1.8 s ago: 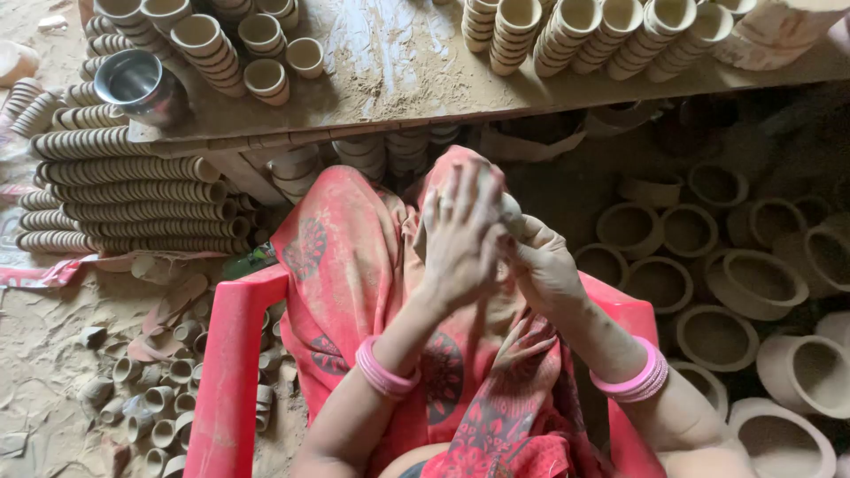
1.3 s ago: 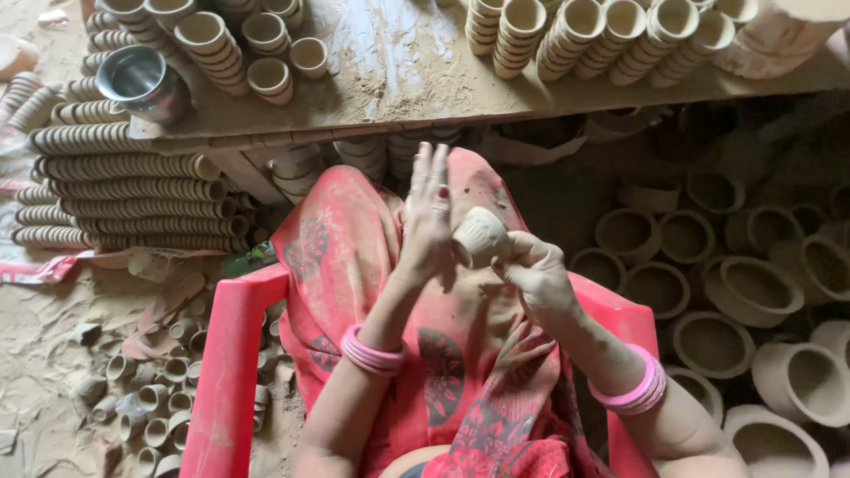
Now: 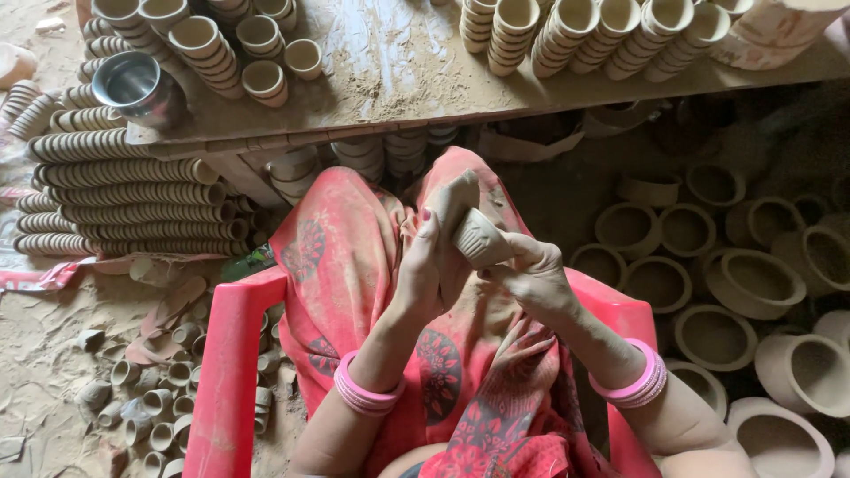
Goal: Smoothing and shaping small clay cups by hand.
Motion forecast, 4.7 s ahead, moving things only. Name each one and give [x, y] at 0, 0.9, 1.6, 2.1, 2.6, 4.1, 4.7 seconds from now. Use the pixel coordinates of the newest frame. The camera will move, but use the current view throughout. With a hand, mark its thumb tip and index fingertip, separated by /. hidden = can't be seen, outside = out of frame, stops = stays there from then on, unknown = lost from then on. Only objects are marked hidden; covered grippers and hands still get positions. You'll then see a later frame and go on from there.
dusty grey sanding pad: [454, 232] hidden [462, 232] [472, 224] [469, 219] [452, 243] [473, 220]
left hand: [427, 209]/[464, 178] [475, 221]/[474, 177] [453, 225]/[470, 190] [468, 240]/[471, 197] [476, 244]/[473, 196] [439, 221]/[455, 211] [483, 246]/[481, 198]
right hand: [483, 273]/[477, 255] [487, 267]/[474, 255] [498, 263]/[483, 246] [498, 259]/[489, 236] [503, 257]/[487, 240] [501, 256]/[485, 240] [496, 252]/[488, 230]

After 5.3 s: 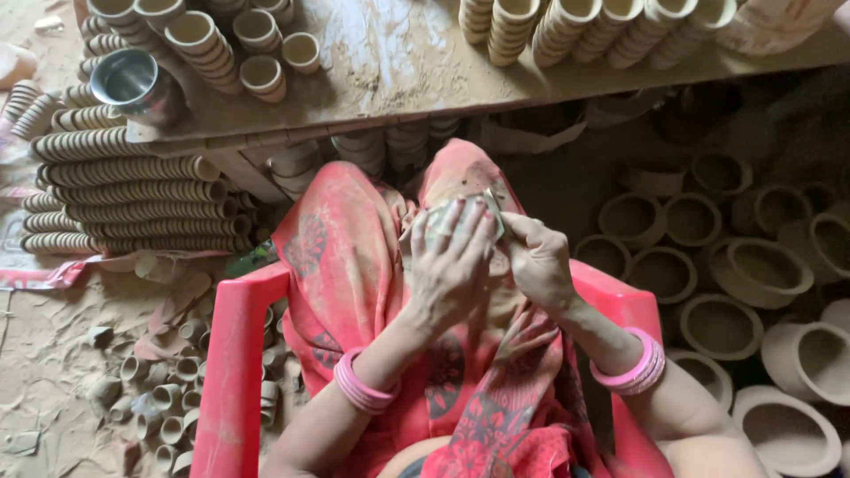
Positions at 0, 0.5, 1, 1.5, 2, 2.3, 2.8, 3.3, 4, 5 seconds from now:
small patterned clay cup: [494, 216] [480, 218] [502, 223] [462, 246] [473, 226] [471, 229] [475, 238] [467, 247] [455, 262] [477, 234]
dusty grey sanding pad: [456, 226] [460, 225] [464, 223] [430, 244] [440, 241] [452, 260] [453, 234] [446, 241] [425, 226] [438, 242]
left hand: [487, 250]/[488, 211] [453, 244]/[442, 196] [495, 251]/[491, 196] [435, 208]/[435, 174] [417, 224]/[446, 209] [424, 223]/[458, 212] [456, 236]/[454, 190] [496, 272]/[506, 221] [412, 195]/[422, 158] [416, 229]/[444, 203]
right hand: [501, 233]/[491, 215] [503, 244]/[484, 224] [498, 245]/[487, 226] [495, 271]/[478, 248] [499, 233]/[487, 221] [476, 259]/[467, 233] [485, 261]/[474, 247] [495, 266]/[479, 248] [479, 289]/[465, 269] [493, 263]/[485, 240]

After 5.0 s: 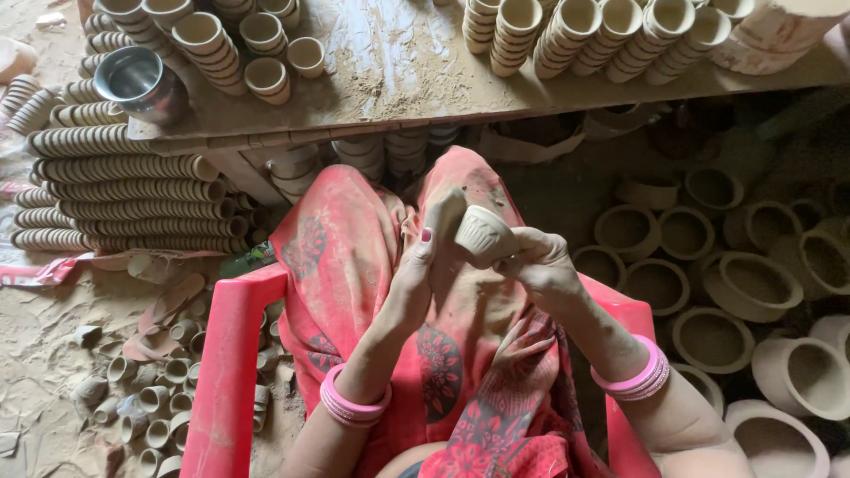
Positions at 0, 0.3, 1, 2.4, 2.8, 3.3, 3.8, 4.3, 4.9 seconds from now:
small patterned clay cup: [485, 238] [493, 228] [496, 226] [484, 229] [473, 248] [494, 231] [496, 220] [497, 235] [526, 248]
dusty grey sanding pad: [446, 243] [465, 243] [481, 219] hidden hidden hidden [483, 252] [434, 236] [442, 241]
left hand: [426, 229]/[454, 205] [500, 275]/[495, 224] [485, 251]/[482, 202] [454, 256]/[445, 200] [461, 236]/[452, 189] [495, 244]/[478, 197] [501, 266]/[479, 217] [404, 203]/[438, 191] [422, 224]/[440, 190]
right hand: [499, 266]/[492, 244] [500, 253]/[493, 230] [496, 259]/[489, 242] [492, 260]/[482, 242] [485, 282]/[462, 269] [500, 259]/[494, 241] [499, 255]/[493, 236] [530, 237]/[509, 217] [544, 201]/[528, 231]

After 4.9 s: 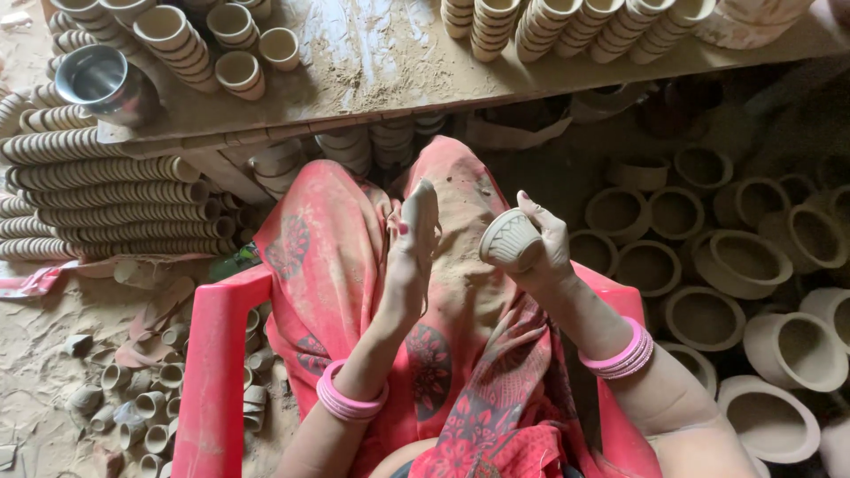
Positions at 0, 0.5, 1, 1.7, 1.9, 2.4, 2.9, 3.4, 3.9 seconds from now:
small patterned clay cup: [511, 242] [499, 260] [465, 228] [481, 212] [471, 222] [458, 232] [468, 217] [482, 210] [496, 206]
dusty grey sanding pad: [425, 239] [431, 235] [437, 231] [433, 234] [432, 234] [429, 236] [408, 219] [447, 205] [453, 221]
left hand: [403, 223]/[422, 188] [486, 195]/[482, 153] [415, 204]/[443, 175] [457, 250]/[444, 191] [453, 214]/[431, 163] [414, 169]/[416, 138] [384, 199]/[404, 162] [460, 236]/[453, 187] [480, 243]/[471, 202]
right hand: [528, 193]/[512, 224] [514, 216]/[484, 217] [468, 248]/[462, 230] [488, 243]/[483, 223] [472, 255]/[467, 245] [469, 257]/[459, 245] [494, 232]/[477, 209] [487, 230]/[481, 224] [497, 221]/[493, 220]

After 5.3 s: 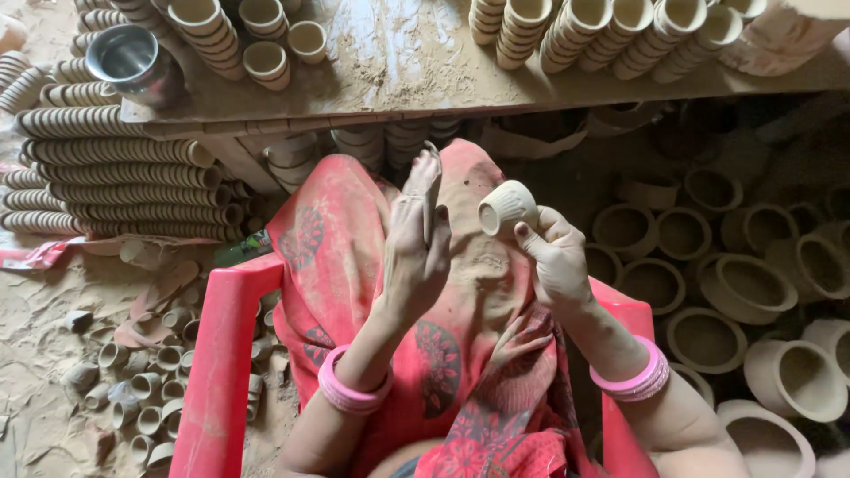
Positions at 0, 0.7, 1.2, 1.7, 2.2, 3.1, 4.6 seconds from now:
small patterned clay cup: [507, 212] [515, 205] [516, 211] [504, 220] [503, 224] [503, 231] [496, 228]
dusty grey sanding pad: [432, 199] [486, 216] [481, 214] [461, 223] [475, 225] [422, 215] [451, 226]
left hand: [438, 217]/[434, 163] [476, 232]/[492, 196] [467, 237]/[458, 189] [454, 249]/[468, 239] [511, 263]/[516, 204] [400, 189]/[420, 168] [417, 213]/[445, 186]
right hand: [521, 224]/[513, 215] [521, 220]/[511, 214] [529, 220]/[517, 211] [513, 236]/[504, 213] [507, 240]/[498, 225] [541, 212]/[511, 207] [501, 259]/[495, 242]

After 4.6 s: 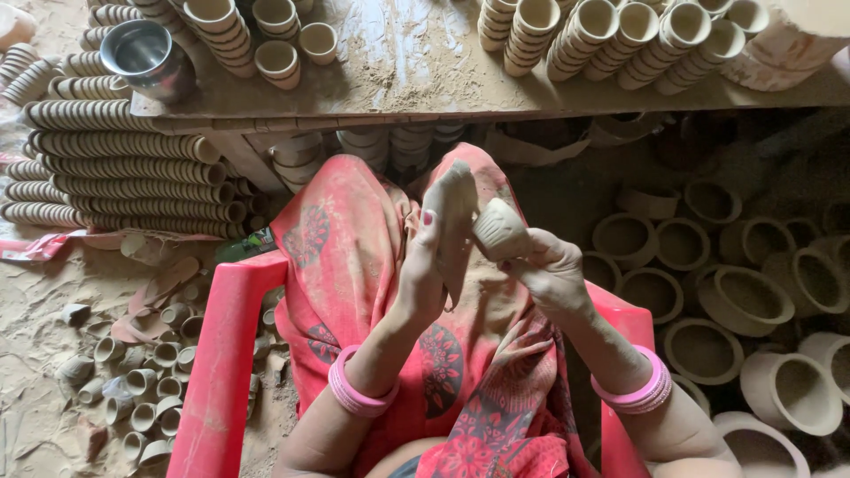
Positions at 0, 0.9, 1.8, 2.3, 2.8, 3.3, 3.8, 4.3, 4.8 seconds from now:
small patterned clay cup: [499, 231] [493, 247] [512, 227] [491, 238] [481, 238] [494, 254] [508, 242] hidden hidden
dusty grey sanding pad: [456, 228] [465, 252] [466, 232] [468, 225] [459, 261] [476, 288] [441, 245] [490, 272] [512, 285]
left hand: [423, 214]/[450, 188] [473, 214]/[468, 171] [507, 269]/[513, 222] [478, 230]/[482, 193] [437, 216]/[477, 200] [459, 224]/[498, 222] [413, 223]/[432, 200] [556, 324]/[589, 275] [517, 248]/[507, 206]
right hand: [503, 262]/[499, 245] [506, 280]/[487, 268] [507, 247]/[499, 237] [498, 261]/[485, 241] [496, 273]/[486, 252] [475, 284]/[517, 223] [501, 275]/[523, 211] [549, 230]/[509, 231] [526, 246]/[517, 260]

